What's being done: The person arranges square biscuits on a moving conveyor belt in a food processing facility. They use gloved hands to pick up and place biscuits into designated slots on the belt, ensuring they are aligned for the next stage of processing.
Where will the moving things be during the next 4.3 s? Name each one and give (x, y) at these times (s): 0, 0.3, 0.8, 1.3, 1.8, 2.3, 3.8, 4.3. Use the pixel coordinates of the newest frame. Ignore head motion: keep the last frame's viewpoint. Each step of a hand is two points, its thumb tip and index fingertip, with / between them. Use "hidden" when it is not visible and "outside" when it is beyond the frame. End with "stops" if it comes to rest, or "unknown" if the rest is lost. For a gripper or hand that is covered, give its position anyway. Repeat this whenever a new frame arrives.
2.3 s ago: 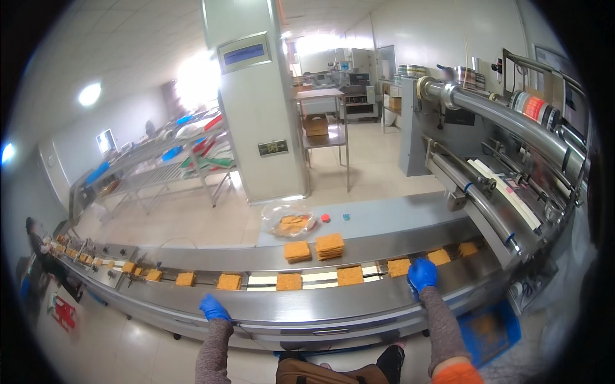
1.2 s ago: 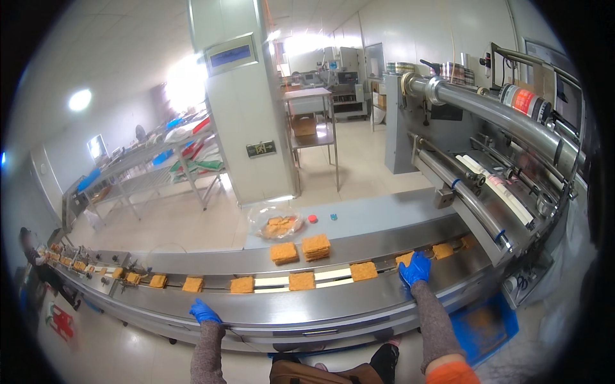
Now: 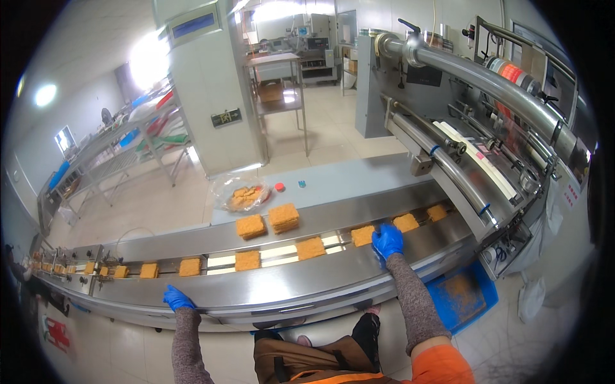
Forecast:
right hand: (373, 235)/(381, 228) (377, 231)/(394, 217) (376, 230)/(386, 230) (378, 231)/(396, 219) (375, 231)/(386, 228) (377, 231)/(387, 225) (386, 227)/(404, 216) (388, 227)/(405, 218)

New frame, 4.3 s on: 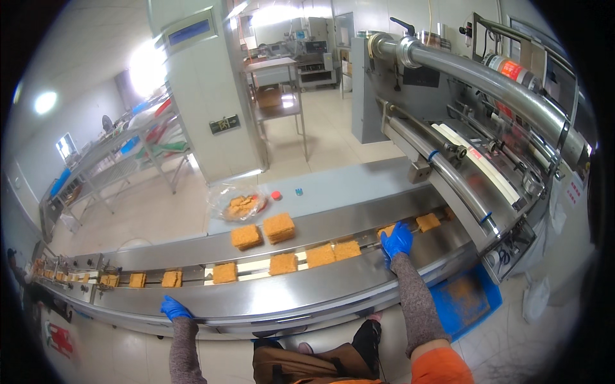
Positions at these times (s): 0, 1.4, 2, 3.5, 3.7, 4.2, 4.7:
small stack of square biscuits: hidden (370, 236) (403, 227) (384, 207) (322, 273) (314, 278) (341, 266)
small stack of square biscuits: hidden hidden hidden (382, 216) (318, 277) (311, 283) (314, 275)
left hand: (180, 305)/(165, 294) (176, 309)/(160, 300) (174, 302)/(170, 303) (300, 316)/(298, 285) (306, 315)/(300, 285) (310, 307)/(300, 285) (315, 292)/(296, 270)
right hand: (383, 233)/(400, 223) (378, 232)/(389, 232) (407, 215)/(411, 214) (385, 206)/(385, 201) (324, 277)/(319, 264) (314, 278)/(313, 266) (345, 263)/(342, 260)

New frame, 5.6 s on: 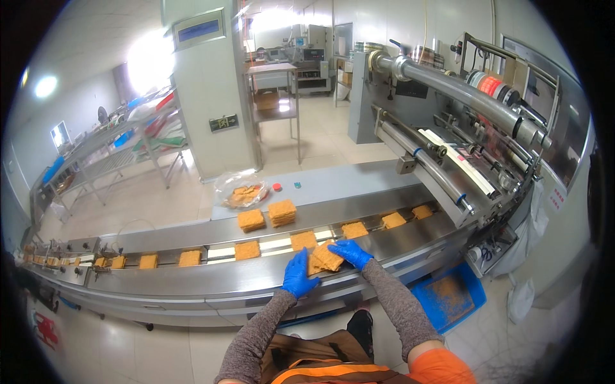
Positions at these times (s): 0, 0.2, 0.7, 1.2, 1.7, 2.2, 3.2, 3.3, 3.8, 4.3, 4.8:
small stack of square biscuits: (328, 255) (316, 260) (360, 248) (357, 248) (354, 247) (357, 250) (302, 269) (282, 270) (240, 281) (246, 278) (247, 278)
small stack of square biscuits: (313, 265) (307, 269) (318, 263) (287, 271) (254, 212) (275, 200) (282, 209) stops
left hand: (319, 279)/(304, 249) (313, 278)/(297, 249) (320, 280)/(320, 245) (288, 280)/(283, 262) (252, 218)/(249, 207) (278, 213)/(268, 198) (300, 267)/(292, 252) (280, 267)/(271, 253) (240, 278)/(224, 267) (257, 288)/(237, 267) (216, 257)/(194, 247)
right hand: (329, 246)/(328, 248) (314, 254)/(316, 249) (363, 237)/(361, 237) (362, 239)/(360, 242) (359, 238)/(359, 243) (361, 240)/(360, 246) (327, 244)/(320, 250) (332, 241)/(325, 247) (331, 243)/(327, 246) stops

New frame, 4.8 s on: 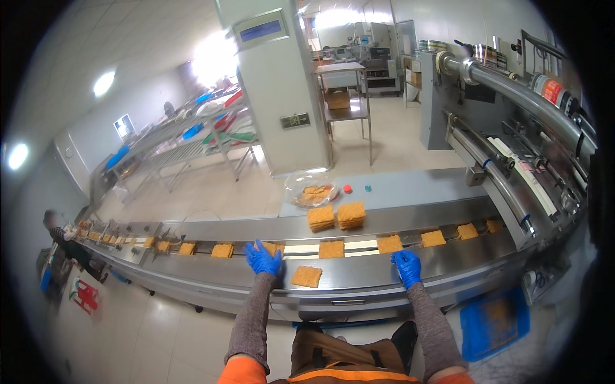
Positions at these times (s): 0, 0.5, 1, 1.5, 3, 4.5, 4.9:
left hand: (279, 253)/(258, 241) (297, 261)/(285, 247) (314, 283)/(305, 262) (318, 281)/(306, 261) stops
right hand: (395, 254)/(393, 256) (396, 254)/(394, 256) (412, 247)/(421, 240) (407, 246)/(415, 235) (425, 238)/(436, 231) (414, 243)/(430, 233) (414, 244)/(424, 241)

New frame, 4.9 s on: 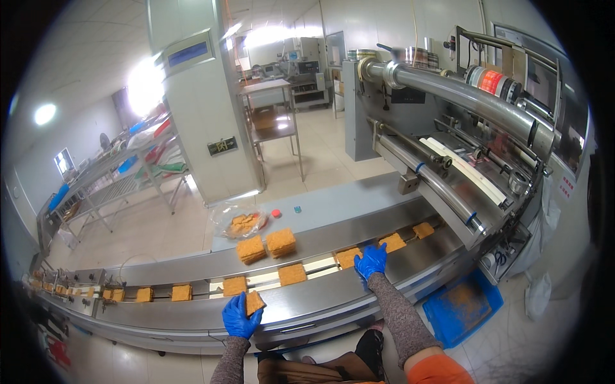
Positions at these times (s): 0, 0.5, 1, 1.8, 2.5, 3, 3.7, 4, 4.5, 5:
right hand: (355, 257)/(366, 252) (360, 254)/(379, 239) (361, 255)/(375, 246) (378, 250)/(394, 240) (379, 250)/(395, 239) (384, 247)/(406, 234) (418, 234)/(429, 229) (422, 225)/(429, 222) (409, 232)/(415, 229) (391, 244)/(397, 238)

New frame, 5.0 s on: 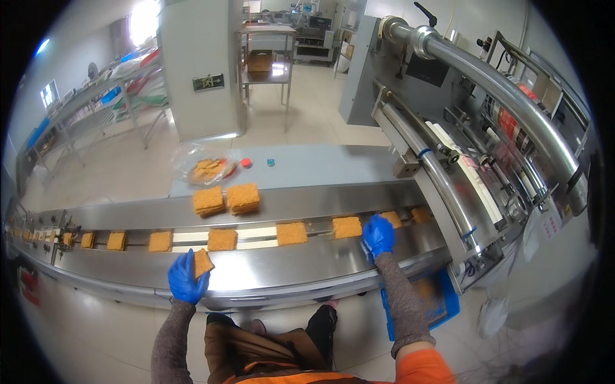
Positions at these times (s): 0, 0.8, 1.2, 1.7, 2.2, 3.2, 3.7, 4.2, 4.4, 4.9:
right hand: (365, 224)/(374, 219) (346, 227)/(358, 222) (344, 230)/(353, 229) (346, 227)/(368, 217) (352, 229)/(371, 218) (359, 227)/(375, 218) (363, 226)/(380, 217) (362, 225)/(384, 216) (368, 224)/(391, 215) (366, 229)/(382, 219)

